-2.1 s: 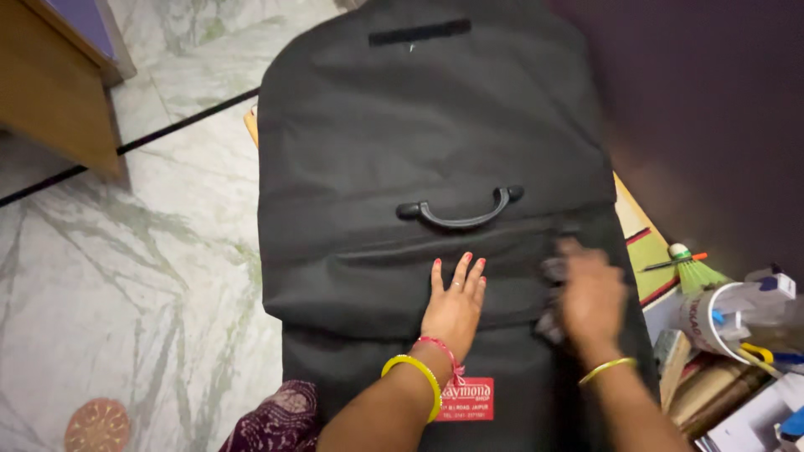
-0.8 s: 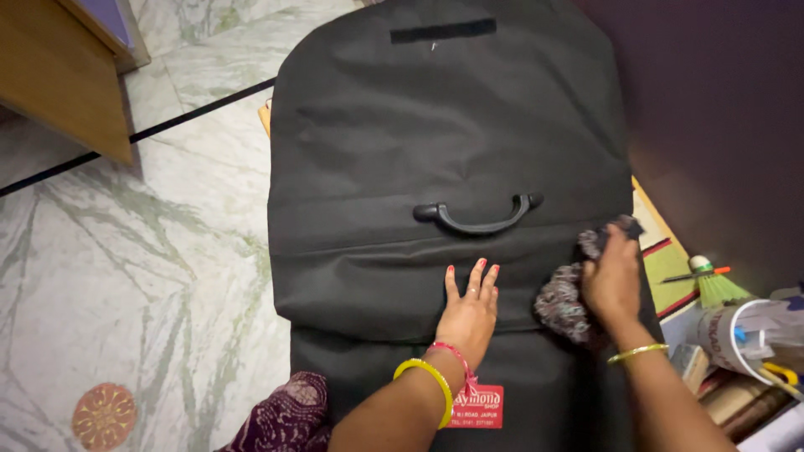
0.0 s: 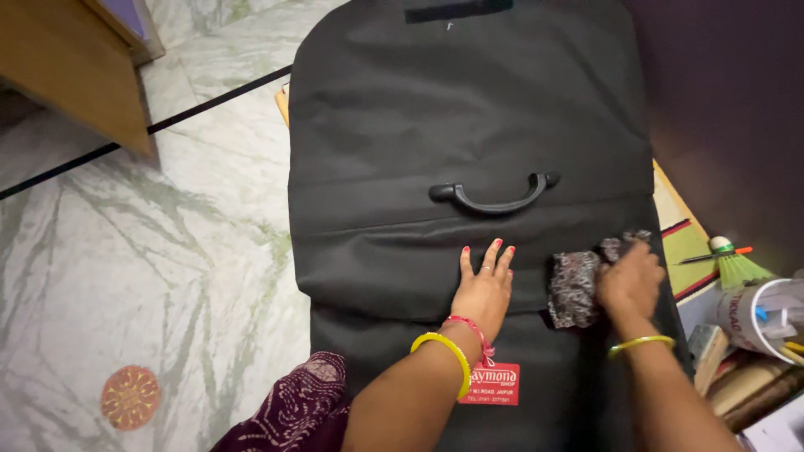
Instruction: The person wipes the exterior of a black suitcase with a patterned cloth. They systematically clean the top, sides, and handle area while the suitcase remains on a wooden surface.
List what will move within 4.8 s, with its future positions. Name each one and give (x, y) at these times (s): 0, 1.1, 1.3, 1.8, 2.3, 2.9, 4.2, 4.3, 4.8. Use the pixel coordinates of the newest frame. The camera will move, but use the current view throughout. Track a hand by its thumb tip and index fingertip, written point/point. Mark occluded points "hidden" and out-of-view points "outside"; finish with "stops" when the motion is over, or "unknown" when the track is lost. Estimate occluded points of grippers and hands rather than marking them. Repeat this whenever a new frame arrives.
dark patterned cloth: (584, 282) (479, 329) (484, 310) (454, 263) (455, 271) (435, 263) (488, 197) (469, 194) (485, 179)
black garment bag with handle: (484, 213) (484, 213) (486, 221) (524, 214) (527, 220) (533, 223) (504, 210) stops
left hand: (496, 296)/(508, 267) (381, 265)/(373, 226) (347, 242)/(304, 208) (382, 257)/(376, 250) (381, 250)/(379, 254) (380, 256)/(377, 263) (365, 183)/(379, 128) (366, 181)/(380, 126) (370, 162)/(389, 111)
right hand: (599, 268)/(635, 247) (494, 313)/(485, 270) (506, 283)/(519, 238) (455, 260)/(455, 221) (459, 265)/(464, 228) (437, 270)/(442, 235) (506, 186)/(527, 143) (484, 181)/(505, 140) (502, 161)/(526, 125)

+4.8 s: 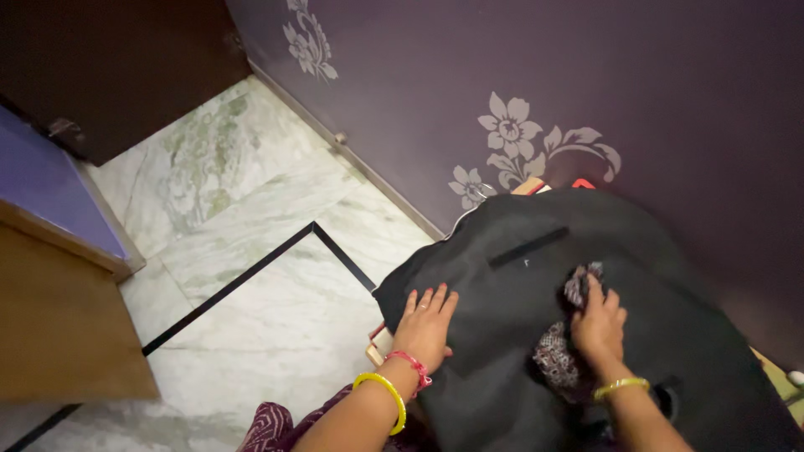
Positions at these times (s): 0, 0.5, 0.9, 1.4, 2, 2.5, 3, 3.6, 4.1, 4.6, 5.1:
dark patterned cloth: (564, 336) (465, 324) (478, 295) (481, 267) (481, 254) (569, 264) (549, 242) (638, 298) (514, 367) (504, 357) (491, 383)
black garment bag with handle: (597, 370) (590, 363) (603, 368) (593, 372) (590, 367) (584, 360) (608, 382) stops
left hand: (446, 352)/(452, 293) (439, 278)/(437, 263) (419, 286)/(401, 281) (434, 304)/(428, 298) (416, 302)/(419, 298) (415, 287)/(415, 287) (487, 286)/(493, 253) (493, 291)/(501, 252) (512, 302)/(517, 269) (478, 307)/(493, 288) (470, 308)/(490, 287)
right hand: (576, 315)/(589, 275) (477, 344)/(455, 302) (475, 307)/(482, 264) (491, 259)/(473, 237) (485, 242)/(471, 229) (572, 241)/(565, 213) (559, 229)/(539, 206) (650, 289)/(669, 255) (537, 334)/(523, 299) (517, 341)/(503, 303) (502, 360)/(492, 326)

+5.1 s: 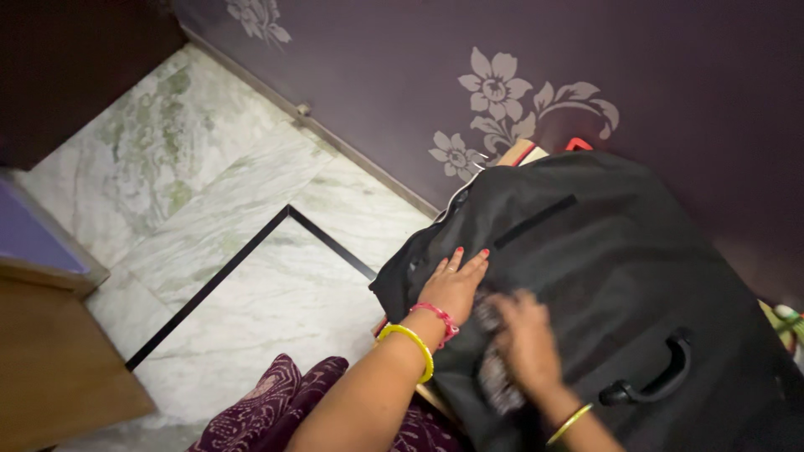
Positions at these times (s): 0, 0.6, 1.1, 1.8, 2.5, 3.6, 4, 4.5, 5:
dark patterned cloth: (496, 358) (467, 357) (566, 439) (644, 437) (633, 443) (621, 439) (611, 441) (637, 401) (705, 359)
black garment bag with handle: (616, 339) (616, 339) (616, 339) (616, 339) (611, 350) (602, 338) (599, 341) (595, 340) (614, 353)
left hand: (466, 284)/(484, 260) (455, 277)/(488, 258) (472, 278)/(476, 262) (592, 361)/(585, 355) (602, 369)/(597, 366) (588, 347)/(569, 335) (584, 350)/(565, 335) (581, 353)/(561, 332) (613, 392)/(617, 379)
right hand: (505, 333)/(492, 300) (477, 343)/(465, 306) (590, 445)/(560, 410) (654, 411)/(679, 366) (640, 411)/(655, 356) (624, 401)/(623, 346) (616, 392)/(591, 358) (650, 385)/(625, 349) (729, 341)/(733, 294)

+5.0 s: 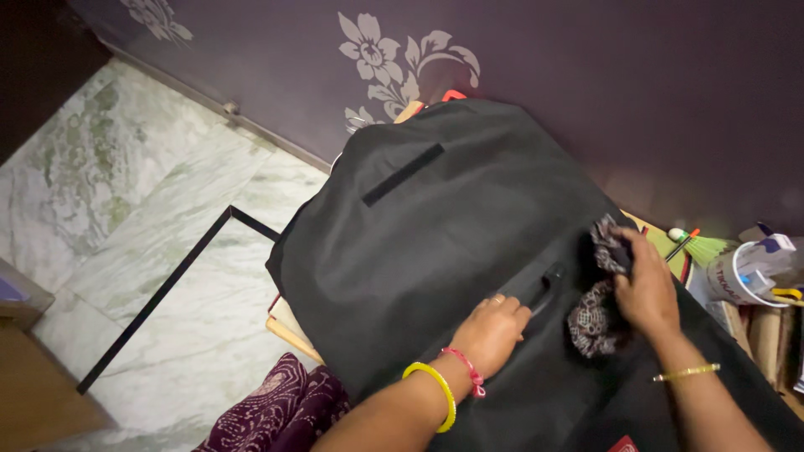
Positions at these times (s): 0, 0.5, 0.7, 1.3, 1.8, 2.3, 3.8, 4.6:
dark patterned cloth: (599, 295) (584, 286) (585, 254) (603, 251) (559, 315) (533, 367) (467, 391) (471, 339)
left hand: (519, 336)/(521, 324) (502, 333)/(504, 328) (502, 334)/(506, 328) (497, 330)/(509, 324) (496, 341)/(507, 317) (470, 328)/(471, 309) (413, 327)/(383, 317) (402, 325)/(400, 321)
right hand: (618, 276)/(616, 233) (579, 258)/(559, 239) (592, 242)/(574, 217) (612, 237)/(619, 200) (571, 298)/(572, 253) (541, 343)/(549, 303) (442, 382)/(416, 353) (477, 324)/(460, 292)

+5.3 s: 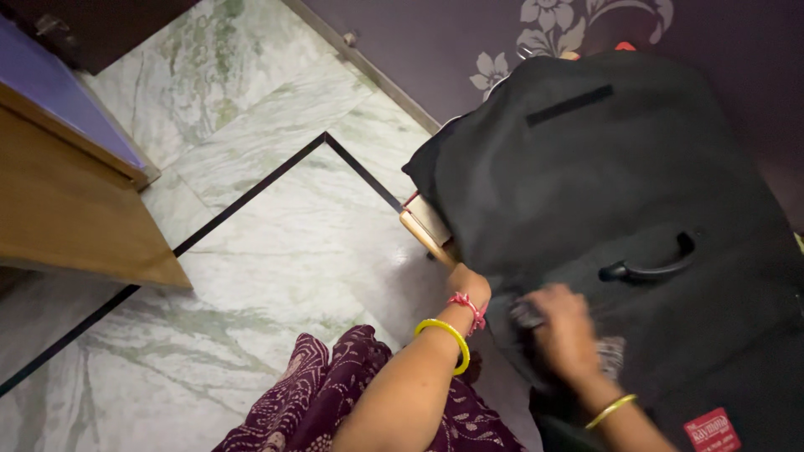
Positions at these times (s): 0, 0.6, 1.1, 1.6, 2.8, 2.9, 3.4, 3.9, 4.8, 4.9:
dark patterned cloth: (553, 333) (662, 349) (629, 366) (628, 356) (569, 408) (576, 412) (599, 414) (648, 435) (733, 359) (757, 342)
black garment bag with handle: (641, 270) (635, 266) (636, 276) (616, 279) (619, 265) (619, 262) (626, 259) (618, 279) (635, 296) (635, 296)
left hand: (478, 277)/(474, 277) (471, 266)/(461, 264) (527, 292)/(537, 275) (451, 322)/(431, 329) (461, 322)/(472, 347) (463, 321)/(471, 344) (476, 356)/(466, 359) (463, 391)/(449, 390) (606, 371)/(616, 315) (613, 383)/(615, 317)
right hand: (544, 327)/(530, 295) (679, 355)/(674, 320) (583, 359)/(551, 336) (604, 345)/(572, 314) (535, 411)/(505, 384) (548, 431)/(517, 402) (596, 416)/(566, 399) (634, 434)/(591, 407) (756, 329)/(733, 299) (776, 316)/(780, 276)

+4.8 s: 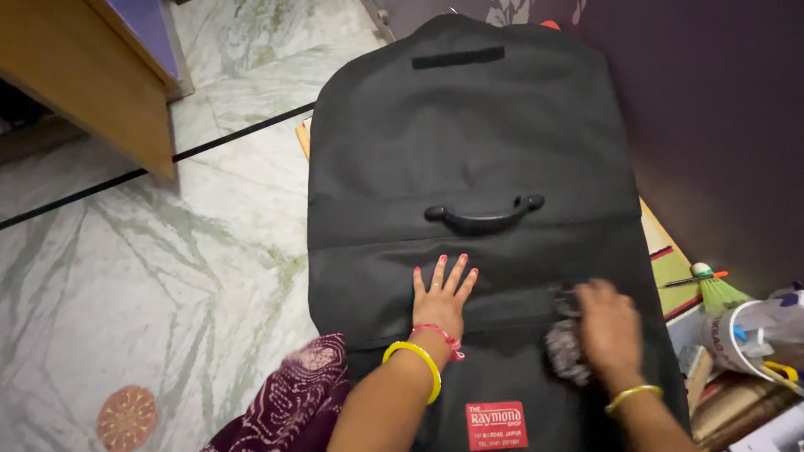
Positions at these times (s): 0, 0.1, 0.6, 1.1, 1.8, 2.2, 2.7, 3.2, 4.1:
dark patterned cloth: (568, 336) (596, 332) (577, 312) (594, 342) (528, 374) (536, 394) (475, 389) (494, 397) (491, 395)
left hand: (454, 310)/(475, 266) (456, 321)/(475, 268) (452, 321)/(478, 265) (453, 315)/(477, 267) (455, 330)/(467, 291) (426, 335)/(453, 306) (431, 346)/(451, 313) (431, 340)/(450, 311) (383, 333)/(366, 293)
right hand: (593, 315)/(584, 286) (617, 312)/(630, 279) (606, 282)/(604, 260) (622, 332)/(628, 294) (548, 358)/(552, 321) (558, 363)/(552, 346) (489, 387)/(475, 365) (509, 386)/(502, 358) (502, 371)/(502, 341)

